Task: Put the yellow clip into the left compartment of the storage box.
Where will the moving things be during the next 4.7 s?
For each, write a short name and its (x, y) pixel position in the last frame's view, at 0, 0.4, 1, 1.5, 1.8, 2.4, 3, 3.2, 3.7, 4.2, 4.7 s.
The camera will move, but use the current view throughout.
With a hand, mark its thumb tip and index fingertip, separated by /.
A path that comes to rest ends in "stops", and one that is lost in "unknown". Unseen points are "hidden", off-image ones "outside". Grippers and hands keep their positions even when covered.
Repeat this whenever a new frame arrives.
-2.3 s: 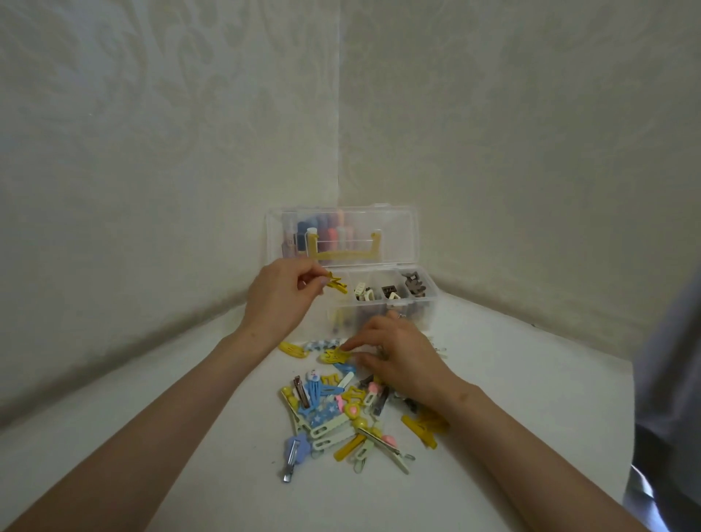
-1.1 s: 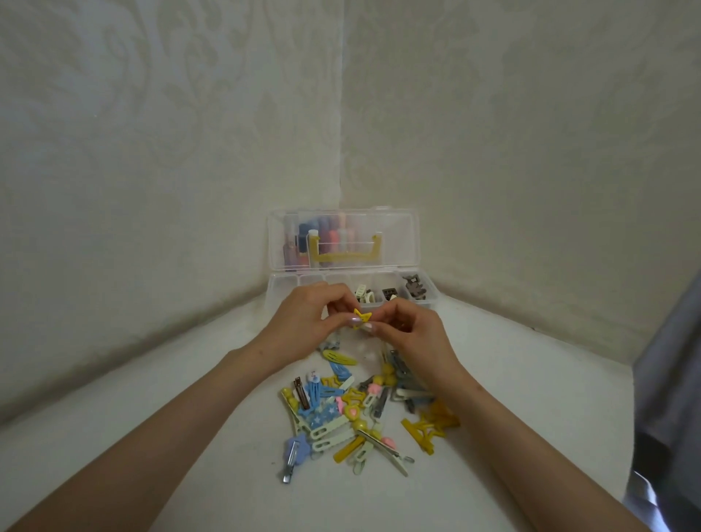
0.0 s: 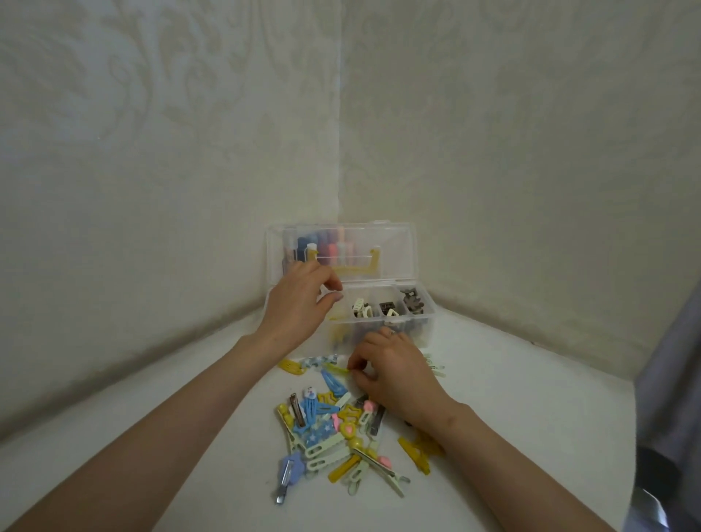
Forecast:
yellow snap hair clip: (338, 371) (350, 337) (334, 314) (334, 311) (337, 336) (337, 336) (337, 336) (337, 336) (337, 336) hidden hidden
blue snap hair clip: (333, 383) (333, 383) (333, 383) (333, 383) (332, 381) (351, 384) (350, 347) (341, 323) (334, 298) hidden hidden
left hand: (341, 290)/(338, 288) (347, 322)/(347, 326) (335, 295)/(340, 296) (338, 288)/(341, 292) (318, 288)/(320, 290) (331, 312)/(335, 312) (346, 331)/(348, 337) (336, 306)/(335, 309) (332, 272)/(326, 292) (337, 289)/(337, 274) (310, 310)/(313, 305)
right hand: (356, 377)/(354, 378) (364, 347)/(364, 349) (334, 385)/(335, 366) (330, 401)/(328, 378) (335, 388)/(333, 377) (352, 383)/(344, 377) (356, 355)/(354, 347) (361, 347)/(357, 330) (369, 347)/(358, 343) (340, 389)/(332, 387) (328, 388)/(323, 377)

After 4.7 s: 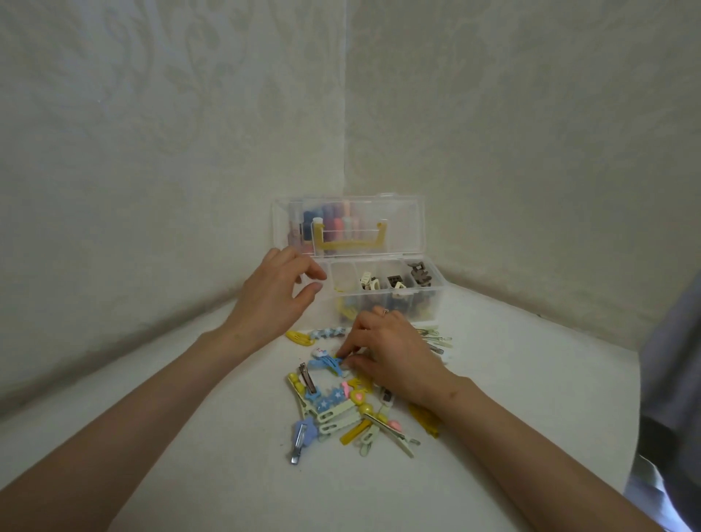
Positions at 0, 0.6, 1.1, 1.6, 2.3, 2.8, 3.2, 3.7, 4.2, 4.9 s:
blue snap hair clip: (332, 363) (343, 325) (342, 298) (341, 278) (340, 282) (339, 284) (339, 284) hidden hidden hidden
blue snap clip with white charm: (322, 358) (322, 358) (322, 358) (339, 346) (356, 294) (351, 263) (343, 265) (343, 284) stops
yellow decorated snap clip: (298, 338) (298, 338) (298, 338) (298, 338) (298, 338) (298, 338) (298, 338) (298, 338) (299, 338) (315, 350)
left hand: (318, 282)/(322, 277) (346, 302)/(346, 308) (330, 288)/(345, 286) (342, 259)/(348, 261) (347, 284)/(348, 288) (342, 255)/(340, 256) (334, 248)/(342, 251) (328, 247)/(330, 248) (316, 270)/(318, 271) (321, 273)/(325, 276)
right hand: (338, 357)/(332, 347) (361, 326)/(362, 332) (355, 332)/(356, 332) (351, 348)/(353, 344) (363, 307)/(377, 319) (357, 317)/(371, 332) (355, 317)/(370, 331) (358, 320)/(365, 327) (298, 334)/(297, 323) (323, 345)/(328, 336)

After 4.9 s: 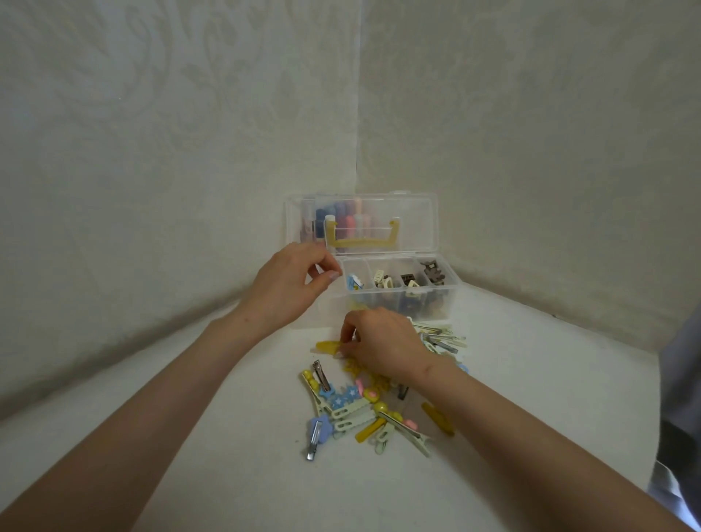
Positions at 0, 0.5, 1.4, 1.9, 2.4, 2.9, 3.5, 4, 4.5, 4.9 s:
yellow decorated snap clip: (329, 348) (361, 307) (351, 265) hidden hidden hidden hidden hidden hidden hidden
yellow star hair clip: (355, 366) (355, 366) (353, 368) (355, 359) (378, 298) (359, 270) (359, 289) hidden hidden hidden
yellow star hair clip: (379, 383) (379, 383) (379, 383) (379, 383) (379, 383) (379, 383) (374, 381) (372, 377) (376, 315) (363, 280)
left hand: (336, 271)/(339, 273) (365, 304)/(374, 289) (349, 252)/(347, 250) (357, 267)/(362, 268) (372, 297)/(370, 300) (355, 265)/(345, 268) (360, 276)/(355, 276) (355, 274)/(353, 277) (369, 312)/(364, 319) (362, 282)/(355, 290)
right hand: (336, 343)/(341, 334) (364, 314)/(371, 319) (359, 362)/(353, 351) (359, 363)/(366, 354) (381, 305)/(382, 307) (370, 379)/(365, 364) (378, 379)/(371, 370) (369, 380)/(367, 365) (370, 326)/(380, 323) (389, 298)/(388, 297)

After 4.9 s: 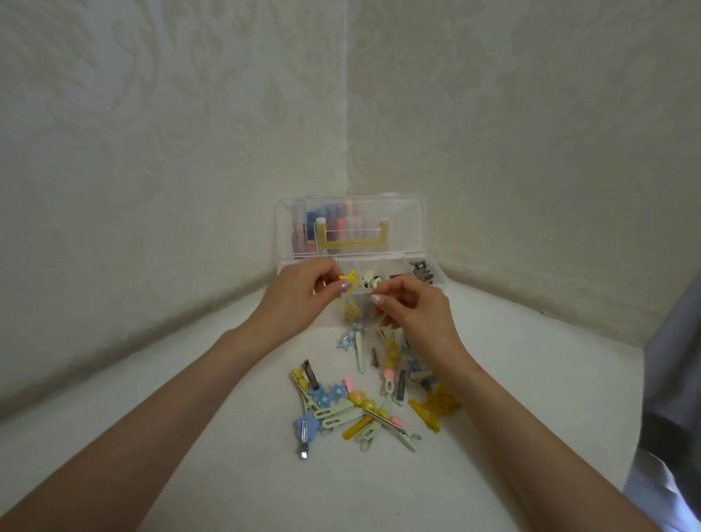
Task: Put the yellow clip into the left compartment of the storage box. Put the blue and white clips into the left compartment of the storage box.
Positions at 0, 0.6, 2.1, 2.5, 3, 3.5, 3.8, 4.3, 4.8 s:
yellow star hair clip: (349, 280) (343, 263) hidden hidden hidden hidden hidden hidden hidden
blue flower-row hair clip: (330, 395) (330, 395) (329, 376) (344, 357) stops
pale green clip with yellow decoration: (334, 409) (334, 409) (334, 409) (334, 409) (347, 372) (351, 301) (309, 258) (322, 263) hidden
pale green clip with yellow decoration: (342, 418) (342, 418) (342, 418) (342, 418) (342, 418) (342, 418) (336, 387) (340, 364) (353, 338)
left hand: (350, 282)/(342, 290) (336, 251)/(330, 267) (332, 295)/(329, 298) (338, 303)/(337, 307) (350, 319)/(343, 322) (342, 302)/(339, 298) (309, 262)/(297, 258) (327, 272)/(309, 268) (334, 261)/(309, 277)
right hand: (376, 297)/(375, 297) (381, 302)/(380, 302) (339, 366)/(344, 362) (337, 385)/(331, 368) (348, 368)/(354, 360) (354, 327)/(362, 307) (335, 403)/(333, 378) (343, 373)/(345, 368) (351, 339)/(331, 317)

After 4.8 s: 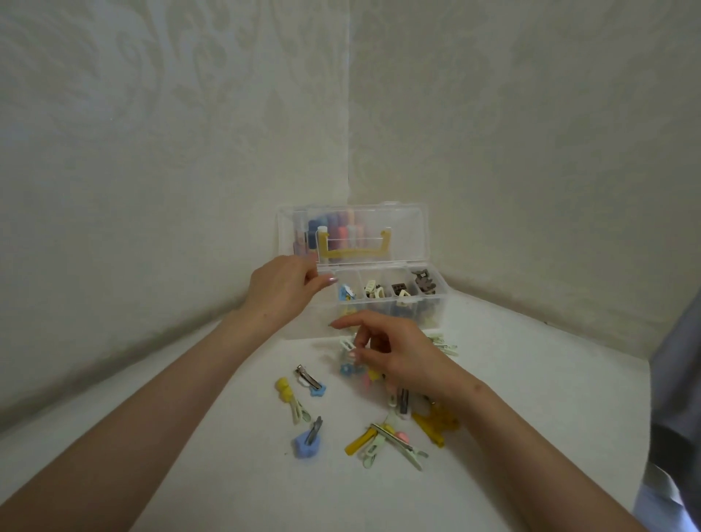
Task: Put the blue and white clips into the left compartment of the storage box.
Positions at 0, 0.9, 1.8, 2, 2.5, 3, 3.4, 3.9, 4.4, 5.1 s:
pale green clip with yellow decoration: (357, 354) (361, 302) (314, 272) (313, 276) hidden hidden hidden hidden hidden hidden
plain pale green clip: (370, 361) (370, 361) (358, 347) (356, 342) (369, 319) (378, 305) (330, 260) (323, 277) hidden hidden
pale green clip with yellow beads: hidden (388, 354) (388, 354) (388, 354) (388, 354) (388, 354) (388, 354) (381, 341) (374, 328) (353, 302)
left hand: (335, 271)/(311, 287) (349, 311)/(355, 302) (312, 280)/(303, 275) (321, 279)/(306, 278) (338, 281)/(331, 285) (366, 317)/(359, 317) (319, 266)/(312, 275) (324, 276)/(310, 286) (351, 300)/(340, 311) (346, 311)/(338, 323)
right hand: (353, 350)/(333, 328) (378, 305)/(382, 302) (354, 346)/(364, 341) (358, 345)/(363, 344) (373, 311)/(367, 299) (379, 301)/(377, 292) (375, 325)/(376, 297) (380, 337)/(379, 325) (379, 319)/(375, 313) (388, 317)/(399, 324)

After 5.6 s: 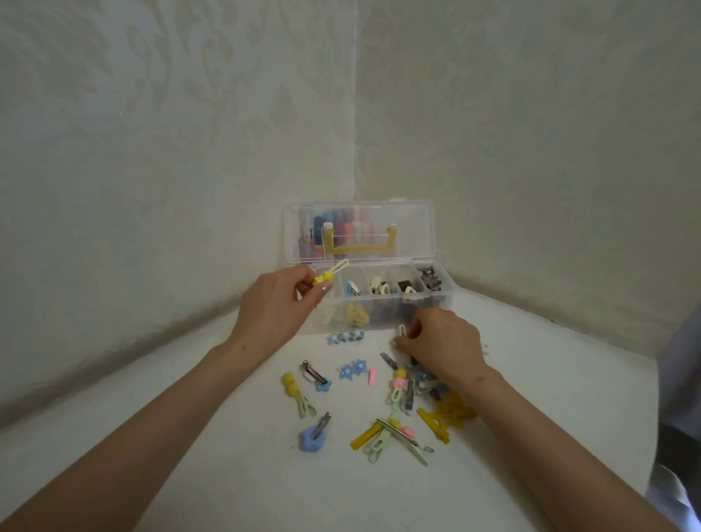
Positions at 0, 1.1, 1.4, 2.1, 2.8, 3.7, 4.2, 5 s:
plain pale green clip: (402, 333) (394, 312) (394, 307) (330, 275) (333, 288) hidden hidden hidden
pale green clip with blue decoration: hidden (439, 381) (439, 381) (426, 372) (449, 337) (425, 319) (321, 259) hidden
plain pale green clip: hidden hidden hidden hidden hidden (451, 367) (448, 360) (443, 350)
left hand: (326, 279)/(316, 293) (386, 318)/(376, 325) (382, 321)/(374, 330) (321, 289)/(317, 302) (330, 271)/(317, 284) (414, 324)/(410, 324) (312, 260)/(308, 265) (335, 268)/(320, 277)
right hand: (397, 332)/(415, 336) (395, 306)/(401, 294) (398, 307)/(402, 291) (422, 381)/(426, 371) (458, 323)/(446, 311) (453, 328)/(454, 309) (434, 351)/(425, 345) (452, 327)/(453, 331)

